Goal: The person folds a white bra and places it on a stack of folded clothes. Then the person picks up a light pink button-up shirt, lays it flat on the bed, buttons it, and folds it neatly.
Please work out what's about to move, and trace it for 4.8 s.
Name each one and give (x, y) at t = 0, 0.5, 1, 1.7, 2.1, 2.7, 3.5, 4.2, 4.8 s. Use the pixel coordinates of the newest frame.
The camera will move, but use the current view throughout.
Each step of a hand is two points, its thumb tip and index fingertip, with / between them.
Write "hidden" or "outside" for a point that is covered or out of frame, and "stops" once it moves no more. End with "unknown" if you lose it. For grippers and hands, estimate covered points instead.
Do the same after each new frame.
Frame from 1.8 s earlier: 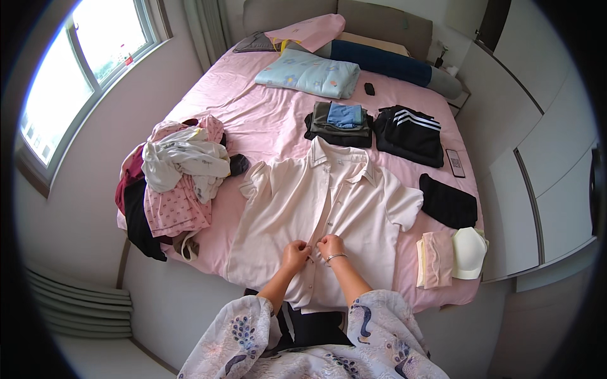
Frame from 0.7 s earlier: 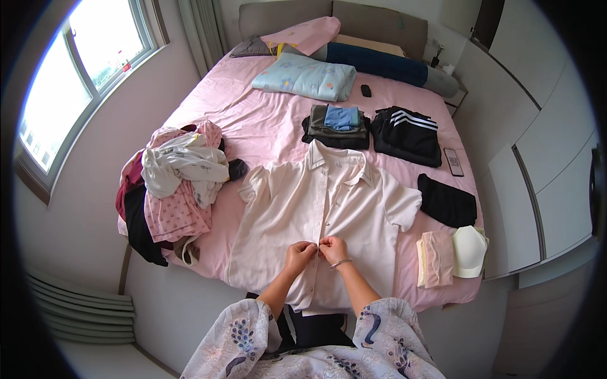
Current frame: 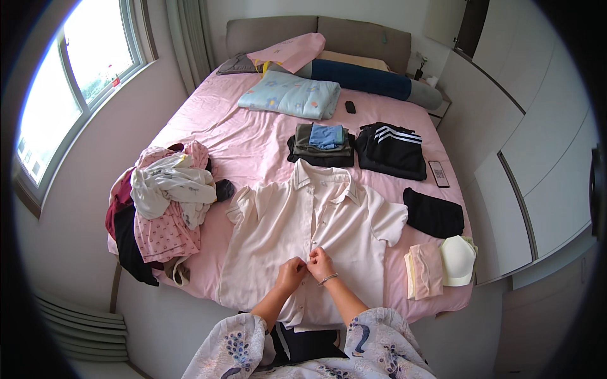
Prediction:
left hand: (306, 267)/(303, 265) (302, 259)/(302, 264) (313, 249)/(306, 243) (305, 244)/(306, 245) (306, 246)/(306, 246) (309, 245)/(310, 246) (312, 250)/(309, 249) (292, 243)/(292, 242) (229, 250)/(230, 253)
right hand: (310, 261)/(312, 255) (308, 261)/(310, 255) (323, 238)/(322, 239) (316, 247)/(317, 247) (315, 245)/(318, 245) (312, 245)/(314, 247) (314, 246)/(315, 243) (328, 240)/(331, 235) (379, 260)/(383, 266)

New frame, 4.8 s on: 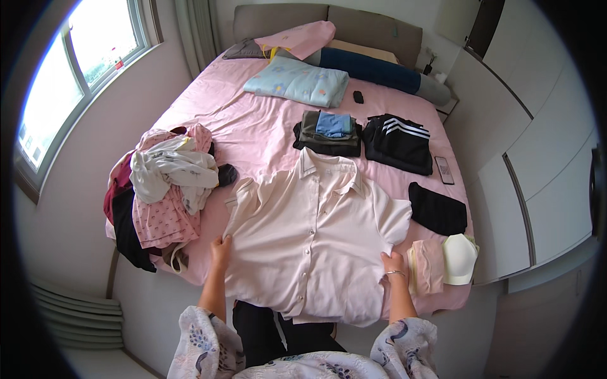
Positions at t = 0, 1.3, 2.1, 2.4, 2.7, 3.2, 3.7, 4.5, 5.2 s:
light pink button-up shirt: (312, 235) (309, 275) stops
left hand: (232, 236)/(233, 240) (306, 267)/(303, 263) (307, 265)/(306, 264) (311, 263)/(311, 262) (312, 264)/(312, 263) (313, 267)/(311, 266) (315, 268)/(312, 268) (313, 257)/(309, 256) (313, 244)/(310, 243)
right hand: (383, 255)/(387, 261) (315, 262)/(318, 263) (317, 264)/(319, 261) (317, 262)/(320, 262) (315, 264)/(317, 264) (316, 264)/(318, 259) (318, 262)/(321, 257) (325, 253)/(329, 256) (321, 244)/(323, 245)

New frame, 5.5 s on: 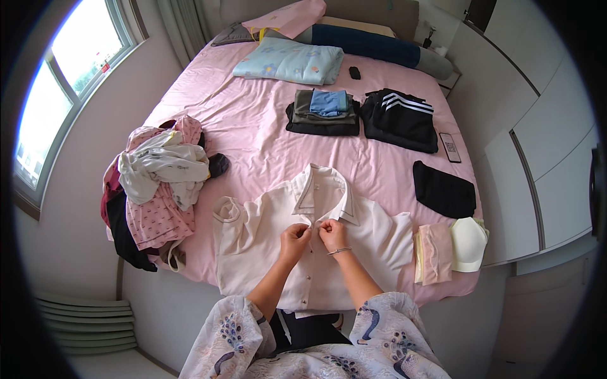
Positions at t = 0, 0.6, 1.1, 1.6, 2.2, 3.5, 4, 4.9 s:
left hand: (309, 229)/(307, 228) (313, 234)/(312, 232) (313, 234)/(315, 235) (314, 237)/(312, 236) (315, 236)/(314, 238) (276, 201)/(285, 199) (272, 213)/(279, 210) (280, 210)/(285, 213)
right hand: (321, 228)/(321, 227) (319, 231)/(319, 229) (320, 232)/(319, 230) (319, 233)/(319, 230) (320, 233)/(322, 228) (341, 207)/(349, 207) (351, 216)/(352, 218) (363, 212)/(363, 207)

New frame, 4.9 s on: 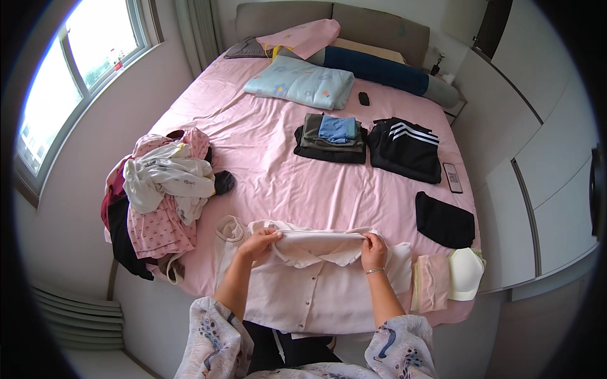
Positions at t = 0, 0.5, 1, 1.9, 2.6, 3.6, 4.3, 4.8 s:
light pink button-up shirt: (313, 286) (312, 286) (312, 288) (312, 288) (310, 290) (312, 266) (311, 255) (316, 253)
left hand: (283, 233)/(288, 236) (288, 245)/(288, 234) (289, 227)/(290, 227) (281, 243)/(277, 231) (276, 244)/(276, 240) (290, 199)/(295, 193) (256, 224)/(253, 210) (240, 222)/(237, 216)
right hand: (365, 239)/(365, 235) (368, 241)/(369, 237) (372, 228)/(370, 220) (375, 247)/(375, 240) (362, 244)/(363, 242) (371, 205)/(374, 200) (386, 226)/(388, 211) (397, 247)/(406, 240)

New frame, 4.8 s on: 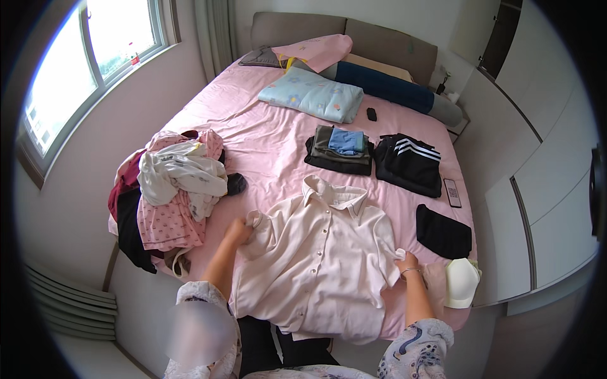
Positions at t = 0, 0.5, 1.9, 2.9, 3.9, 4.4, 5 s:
light pink button-up shirt: (319, 259) (316, 266) (313, 280) (312, 286) (314, 285) (312, 290) (312, 276)
left hand: (247, 224)/(244, 219) (221, 231)/(214, 220) (209, 317)/(214, 310) (236, 340)/(234, 336) (246, 352)/(245, 349) (232, 339)/(230, 335) (224, 326)/(230, 322)
right hand: (396, 258)/(404, 251) (413, 258)/(426, 248) (385, 337)/(381, 332) (357, 348)/(359, 346) (308, 357)/(307, 356) (305, 371)/(306, 368) (374, 334)/(365, 331)

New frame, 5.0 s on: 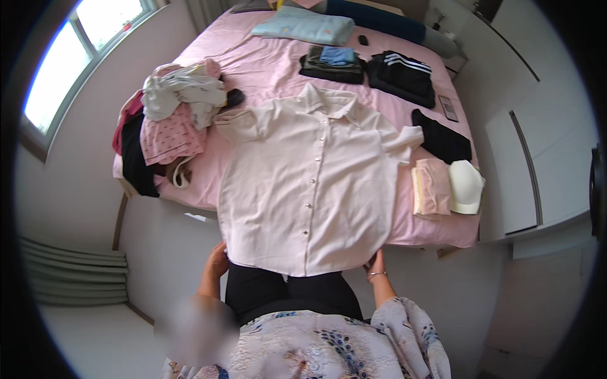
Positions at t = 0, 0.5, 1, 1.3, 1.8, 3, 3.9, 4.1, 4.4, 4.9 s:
light pink button-up shirt: (313, 180) (312, 180) (313, 179) (314, 178) (312, 179) (313, 179) (318, 173) (318, 166) stops
left hand: (226, 242)/(233, 239) (215, 246)/(217, 243) (208, 246)/(210, 239) (205, 245)/(208, 238) (209, 248)/(213, 241) (211, 250)/(209, 246) (297, 149)/(298, 134) (332, 156)/(333, 140) (335, 165)/(335, 148) unknown
right hand: (381, 246)/(371, 245) (387, 261)/(384, 254) (393, 266)/(395, 262) (393, 268)/(395, 264) (395, 274)/(393, 272) (389, 273)/(388, 275) (410, 146)/(412, 147) (422, 138)/(426, 142) (430, 146)/(432, 147) (404, 150)/(407, 140)

